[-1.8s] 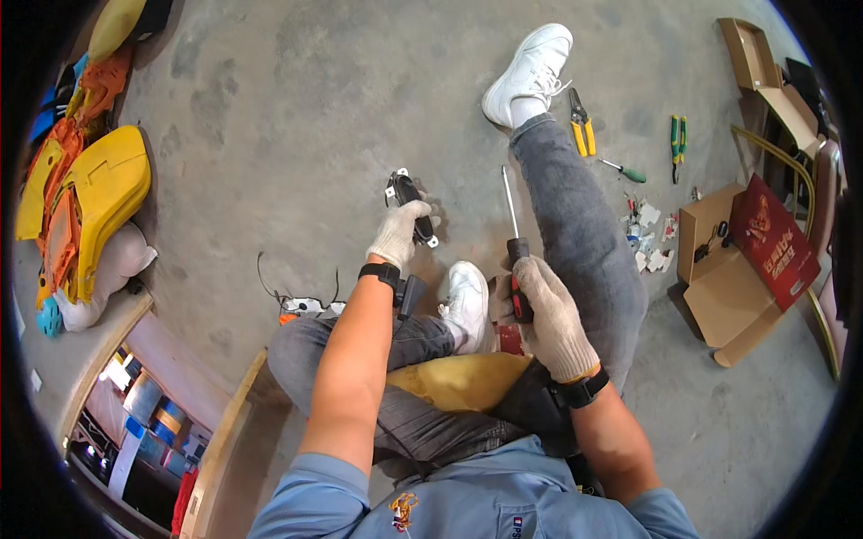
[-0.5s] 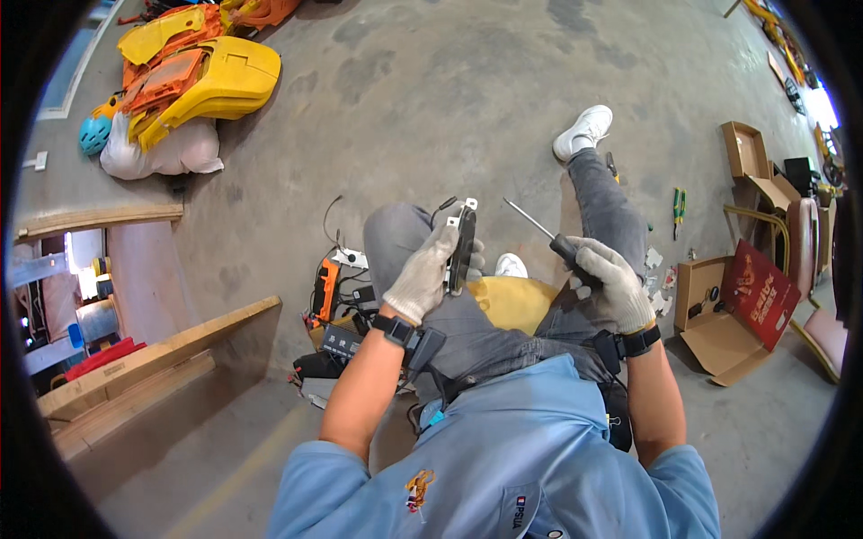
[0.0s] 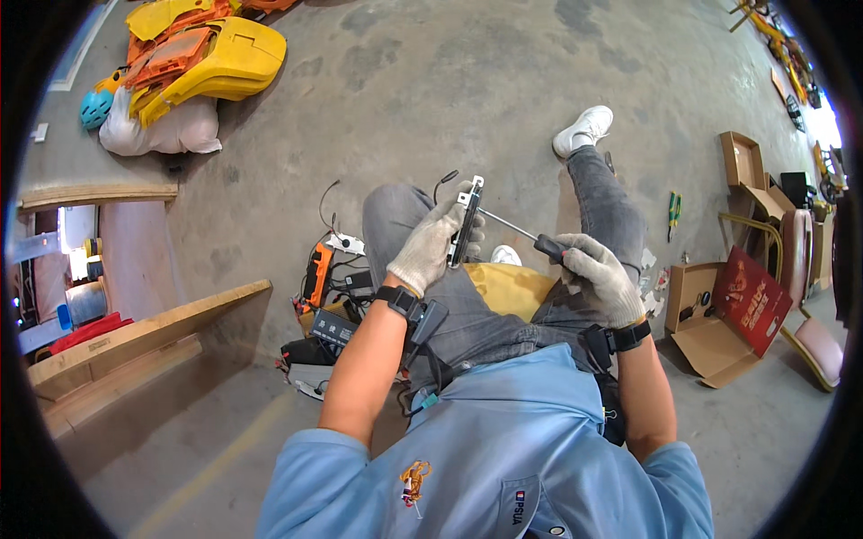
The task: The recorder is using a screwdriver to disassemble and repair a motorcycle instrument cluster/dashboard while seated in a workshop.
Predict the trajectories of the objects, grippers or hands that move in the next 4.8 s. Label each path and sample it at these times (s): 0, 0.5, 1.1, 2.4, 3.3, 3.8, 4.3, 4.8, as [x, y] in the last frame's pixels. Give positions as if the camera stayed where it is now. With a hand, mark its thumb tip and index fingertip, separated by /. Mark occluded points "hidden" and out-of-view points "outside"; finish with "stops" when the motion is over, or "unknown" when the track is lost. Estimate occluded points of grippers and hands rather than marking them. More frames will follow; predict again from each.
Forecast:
left hand: [459, 198]/[473, 190] [457, 195]/[473, 192] [459, 204]/[472, 196] [462, 204]/[474, 209] stops
right hand: [568, 251]/[554, 242] [565, 250]/[551, 245] [565, 249]/[548, 248] [576, 238]/[568, 233] [575, 235]/[564, 234] [578, 224]/[561, 235] [583, 223]/[571, 220] [584, 221]/[570, 228]

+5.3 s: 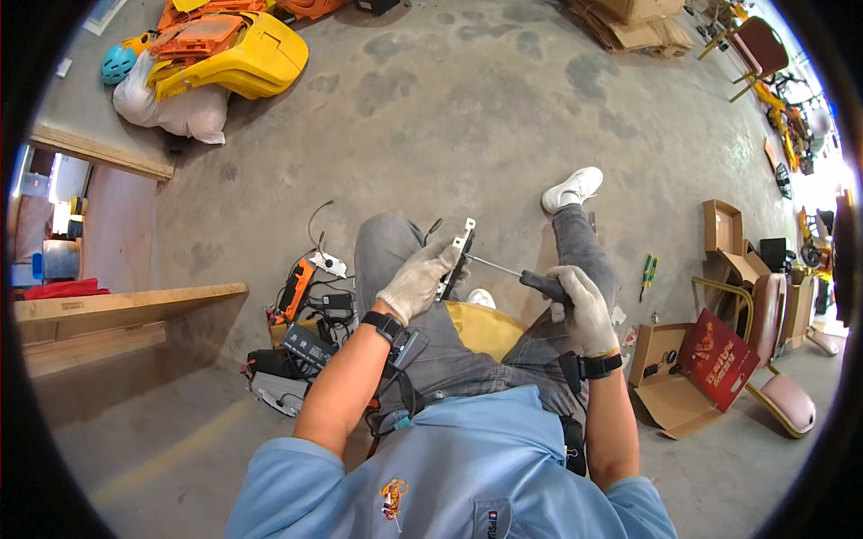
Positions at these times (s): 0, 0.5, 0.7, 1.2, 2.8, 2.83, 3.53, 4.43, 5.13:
screwdriver with black and red handle: [527, 278] [528, 274] [528, 276] [527, 277] [473, 259] [466, 260] [475, 249] [497, 252] [527, 244]
left hand: [454, 244]/[464, 249] [456, 242]/[465, 245] [456, 245]/[465, 248] [457, 242]/[466, 250] [465, 256]/[475, 254] [462, 257]/[472, 254] [462, 261]/[472, 259] [460, 241]/[472, 249] [433, 241]/[459, 249]
right hand: [559, 282]/[550, 278] [565, 278]/[557, 268] [562, 278]/[555, 265] [558, 290]/[554, 271] [470, 272]/[478, 257] [469, 271]/[476, 257] [466, 265]/[479, 257] [482, 270]/[488, 264] [514, 255]/[516, 258]

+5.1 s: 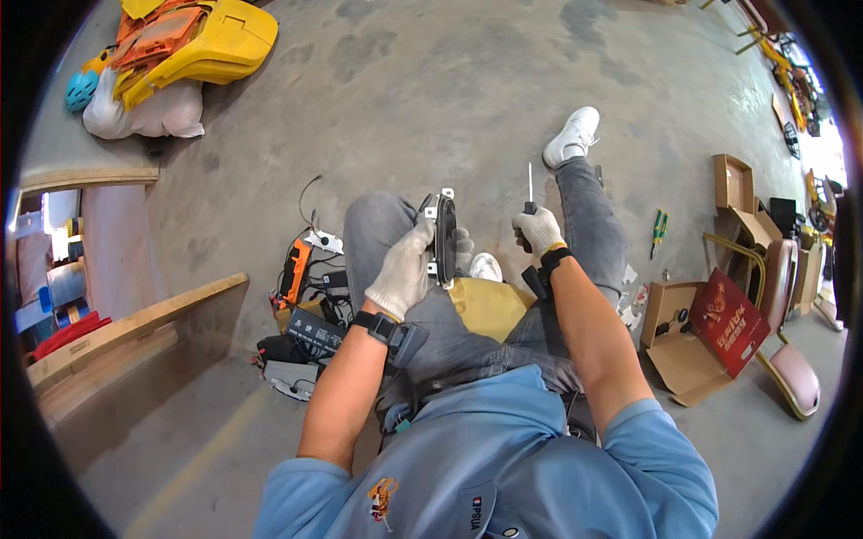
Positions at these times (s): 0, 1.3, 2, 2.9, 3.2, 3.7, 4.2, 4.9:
screwdriver with black and red handle: [530, 206] [523, 224] [524, 278] [509, 270] [508, 271] [509, 273] [512, 274] [516, 255]
right hand: [517, 218]/[519, 221] [527, 243]/[520, 240] [551, 300]/[540, 271] [541, 280]/[524, 264] [543, 274]/[522, 267] [549, 269]/[523, 278] [538, 286]/[526, 270] [559, 254]/[549, 247]

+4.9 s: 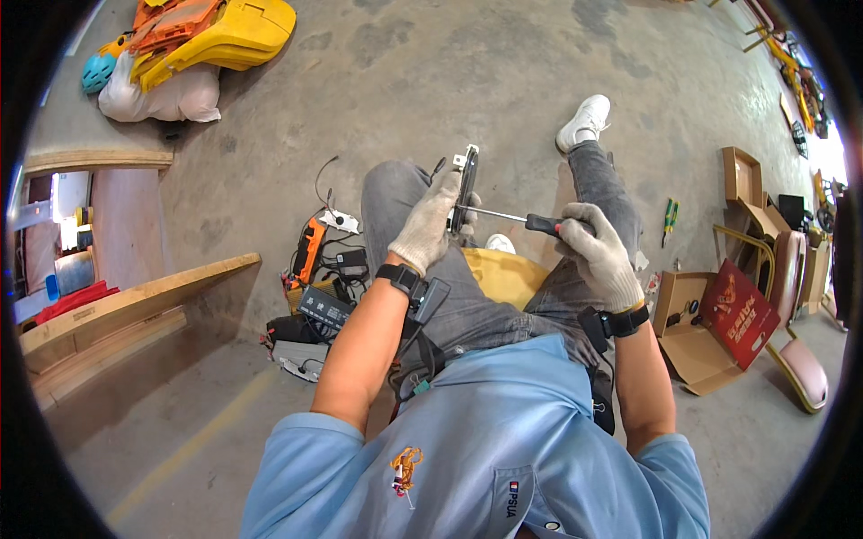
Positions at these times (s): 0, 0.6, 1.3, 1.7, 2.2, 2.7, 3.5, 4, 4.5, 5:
right hand: [575, 218]/[564, 214] [570, 217]/[558, 225] [573, 225]/[562, 217] [569, 225]/[555, 232] [574, 220]/[559, 222] [569, 229]/[556, 227] [577, 222]/[562, 219] [574, 227]/[559, 224] [579, 224]/[562, 220] [575, 235]/[566, 218]

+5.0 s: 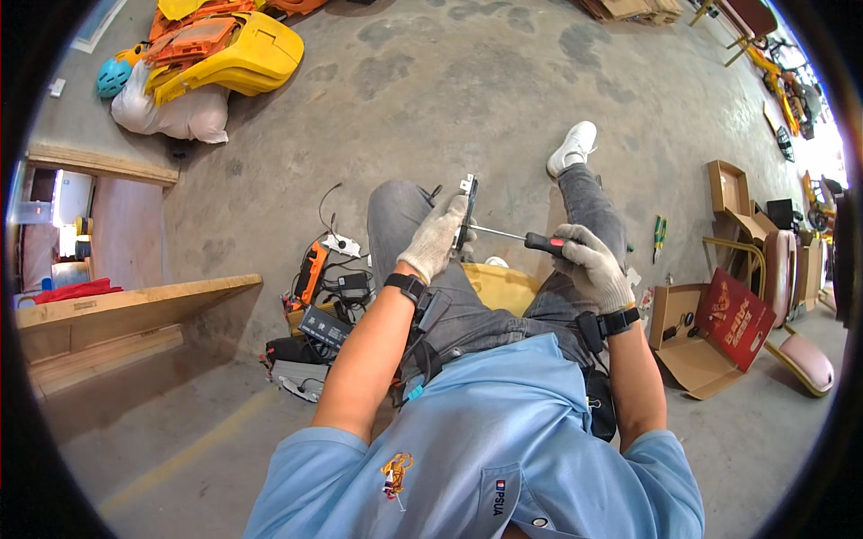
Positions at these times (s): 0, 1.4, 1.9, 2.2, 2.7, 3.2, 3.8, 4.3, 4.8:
black instrument cluster with white mounting tabs: [464, 216] [460, 208] [488, 180] [483, 174] [450, 207] [457, 209] stops
screwdriver with black and red handle: [531, 240] [565, 226] [577, 222] [581, 225] [549, 235] [527, 254] [518, 259] stops
left hand: [463, 199]/[460, 193] [452, 183]/[467, 194] [485, 156]/[491, 171] [477, 151]/[489, 167] [438, 191]/[458, 197] [442, 192]/[461, 200] [445, 193]/[463, 203] stops
right hand: [567, 245]/[559, 231] [590, 241]/[581, 232] [603, 243]/[589, 235] [612, 243]/[596, 236] [580, 244]/[566, 236] [557, 258]/[542, 251] [550, 260]/[534, 257] [545, 267]/[537, 258] [555, 249]/[548, 245]

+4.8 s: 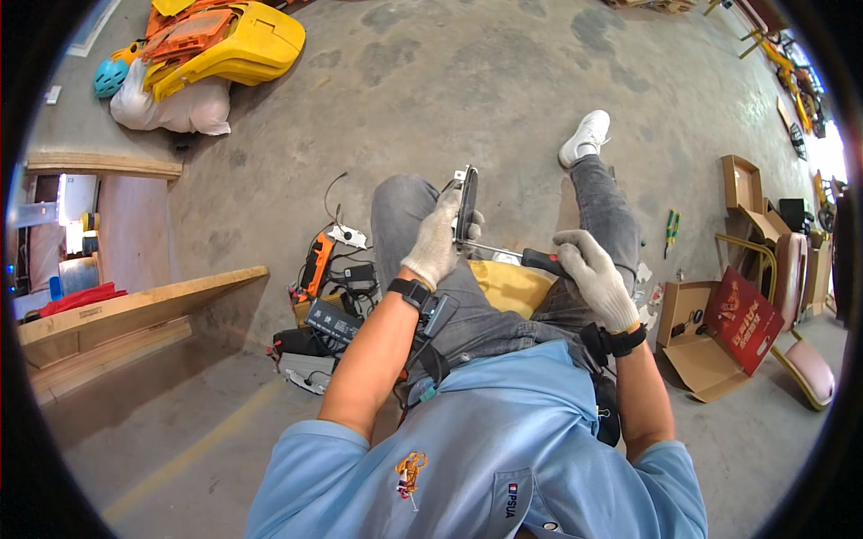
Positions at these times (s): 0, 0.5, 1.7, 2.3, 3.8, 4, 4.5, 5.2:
screwdriver with black and red handle: [529, 257] [530, 250] [532, 250] [534, 249] [537, 249] [534, 251] [535, 249] [548, 240]
right hand: [565, 251]/[558, 245] [571, 245]/[560, 245] [574, 238]/[559, 246] [569, 247]/[562, 244] [579, 236]/[562, 238] [565, 251]/[559, 243] [567, 246]/[559, 243] [587, 237]/[572, 230]

